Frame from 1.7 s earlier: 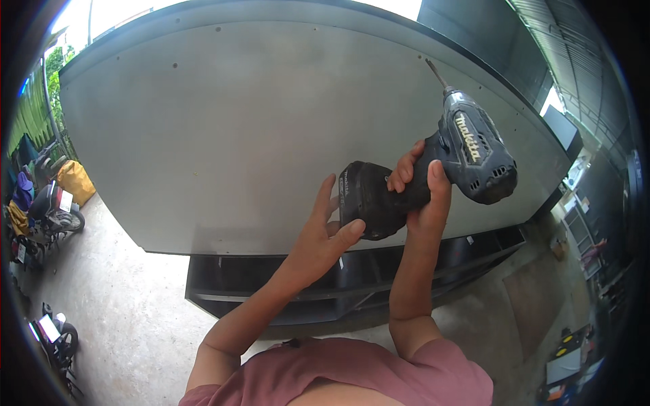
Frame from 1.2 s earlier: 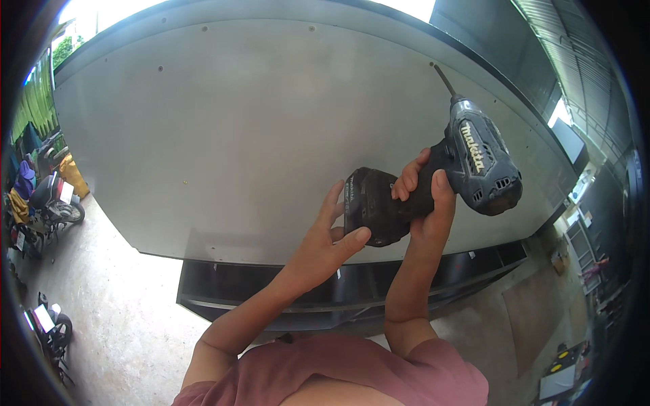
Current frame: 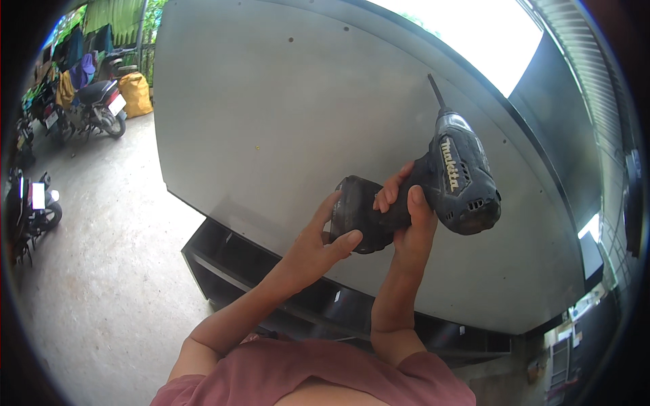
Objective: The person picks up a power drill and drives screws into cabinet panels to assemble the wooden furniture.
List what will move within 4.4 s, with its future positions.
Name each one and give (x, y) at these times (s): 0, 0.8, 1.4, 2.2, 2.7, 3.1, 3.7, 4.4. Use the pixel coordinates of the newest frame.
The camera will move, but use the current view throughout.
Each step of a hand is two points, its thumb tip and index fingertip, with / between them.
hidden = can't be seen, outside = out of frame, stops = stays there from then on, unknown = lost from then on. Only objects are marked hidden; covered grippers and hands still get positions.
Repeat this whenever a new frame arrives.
black Makita cordless drill: (439, 183) (431, 177) (419, 161) (355, 173) (364, 171) (359, 168) (317, 120) (295, 99)
left hand: (360, 234)/(338, 193) (360, 225)/(340, 185) (342, 195)/(333, 163) (285, 211)/(286, 183) (296, 205)/(292, 182) (295, 203)/(291, 179) (259, 173)/(259, 150) (250, 153)/(250, 136)
right hand: (417, 187)/(401, 168) (414, 179)/(396, 160) (388, 153)/(386, 141) (307, 174)/(320, 154) (315, 170)/(328, 151) (312, 169)/(325, 150) (265, 126)/(284, 113) (245, 110)/(262, 101)

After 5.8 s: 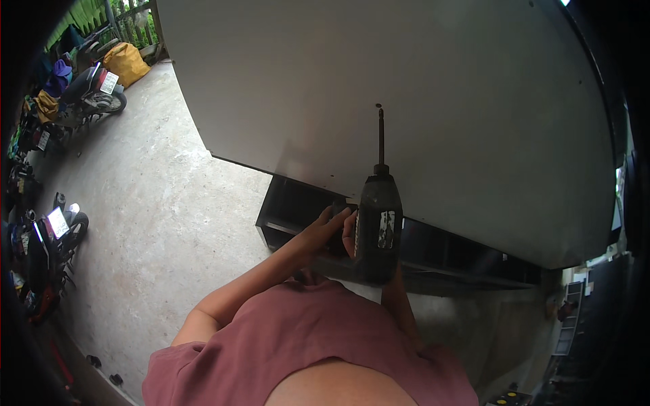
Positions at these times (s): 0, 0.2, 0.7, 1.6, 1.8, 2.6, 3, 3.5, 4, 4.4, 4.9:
black Makita cordless drill: (376, 225) (379, 218) (385, 212) (178, 179) (130, 114) (152, 55) (155, 64) (188, 145) (193, 154) (197, 157) (198, 168)
left hand: (342, 212)/(334, 208) (349, 210)/(338, 211) (352, 211)/(351, 206) (157, 149)/(193, 121) (124, 114)/(164, 93) (135, 82)/(168, 72) (139, 84)/(170, 75) (165, 136)/(192, 154) (172, 149)/(194, 164) (175, 149)/(200, 167) (180, 156)/(200, 170)
right hand: (344, 238)/(348, 228) (357, 223)/(352, 222) (358, 226)/(355, 215) (127, 184)/(144, 136) (84, 138)/(104, 93) (96, 85)/(129, 49) (102, 95)/(129, 56) (147, 171)/(158, 139) (150, 173)/(162, 144) (156, 175)/(163, 146) (157, 178)/(165, 154)

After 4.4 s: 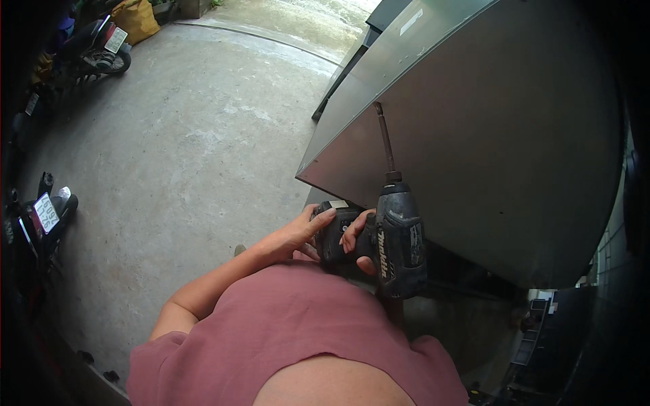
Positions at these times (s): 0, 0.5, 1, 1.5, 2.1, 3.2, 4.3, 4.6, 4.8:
black Makita cordless drill: (391, 239) (382, 246) (349, 244) (339, 240) (334, 232) (248, 152) (291, 22) (304, 22) (332, 26)
left hand: (334, 209)/(327, 213) (327, 212)/(320, 213) (312, 234)/(315, 247) (306, 237)/(312, 251) (301, 230)/(311, 243) (234, 154)/(247, 168) (292, 26)/(289, 41) (305, 23)/(300, 40) (323, 29)/(315, 46)
right hand: (353, 261)/(358, 225) (343, 259)/(350, 229) (322, 264)/(323, 243) (312, 258)/(314, 238) (304, 247)/(309, 231) (226, 142)/(230, 139) (283, 9)/(287, 11) (297, 8)/(302, 10) (327, 4)/(329, 9)

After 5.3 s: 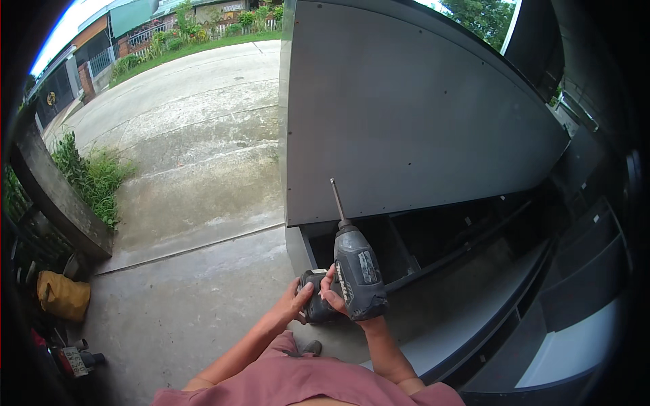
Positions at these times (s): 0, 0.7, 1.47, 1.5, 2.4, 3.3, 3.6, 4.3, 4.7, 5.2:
black Makita cordless drill: (352, 276) (331, 128) (325, 211) (323, 217) (323, 221) (308, 266) (303, 265) (302, 261) (335, 246) (398, 278)
left hand: (310, 281)/(306, 279) (277, 144)/(279, 138) (293, 210)/(288, 204) (292, 216)/(286, 213) (290, 222)/(286, 224) (278, 274)/(271, 279) (277, 275)/(272, 283) (276, 272)/(273, 280) (300, 257)/(294, 260) (362, 270)/(356, 273)
right hand: (322, 296)/(325, 281) (275, 136)/(289, 115) (294, 221)/(299, 200) (295, 228)/(299, 208) (297, 236)/(301, 218) (290, 271)/(291, 260) (287, 268)/(289, 259) (286, 263)/(289, 258) (319, 244)/(320, 241) (402, 268)/(397, 270)

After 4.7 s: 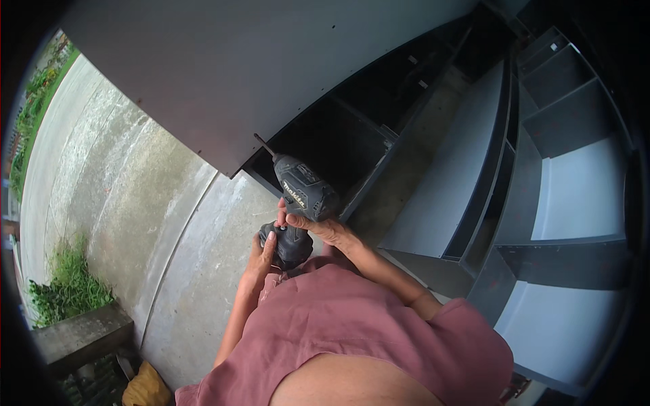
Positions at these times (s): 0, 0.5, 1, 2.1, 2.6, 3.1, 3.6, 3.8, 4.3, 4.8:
black Makita cordless drill: (300, 195) (392, 188) (461, 203) (450, 104) (424, 75) (411, 70) (437, 54) (473, 17) outside outside
left hand: (270, 232)/(265, 230) (346, 197)/(337, 197) (364, 179)/(344, 167) (368, 184)/(351, 183) (354, 177)/(340, 182) (351, 175)/(337, 182) (356, 182)/(345, 190) (353, 177)/(342, 186) stops
right hand: (284, 221)/(280, 206) (404, 196)/(393, 191) (447, 208)/(449, 199) (439, 119)/(436, 103) (426, 95)/(421, 89) (413, 90)/(407, 86) (437, 73)/(423, 62) (472, 32)/(452, 19) (461, 8)/outside (458, 9)/outside

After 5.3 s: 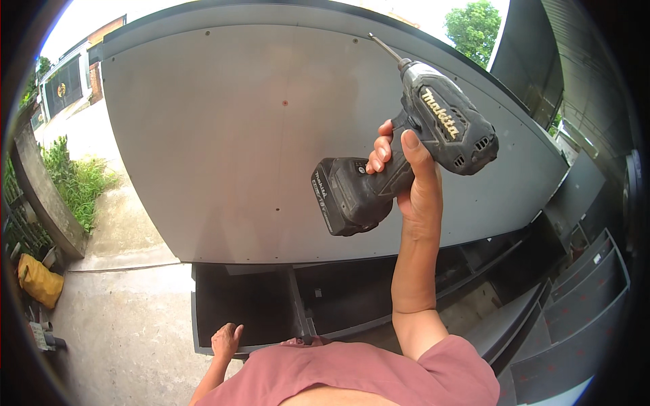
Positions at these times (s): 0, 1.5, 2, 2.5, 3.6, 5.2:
black Makita cordless drill: (421, 137) (434, 138) (443, 140) (433, 122) (463, 173) (476, 187)
left hand: (242, 326)/(234, 329) (217, 314)/(201, 301) (213, 308)/(198, 298) (214, 290)/(200, 281) (226, 323)/(211, 317) (235, 276)/(220, 272)
right hand: (411, 128)/(385, 127) (430, 121)/(412, 129) (440, 134)/(418, 135) (423, 115)/(408, 120) (458, 164)/(447, 165) (471, 179)/(460, 180)

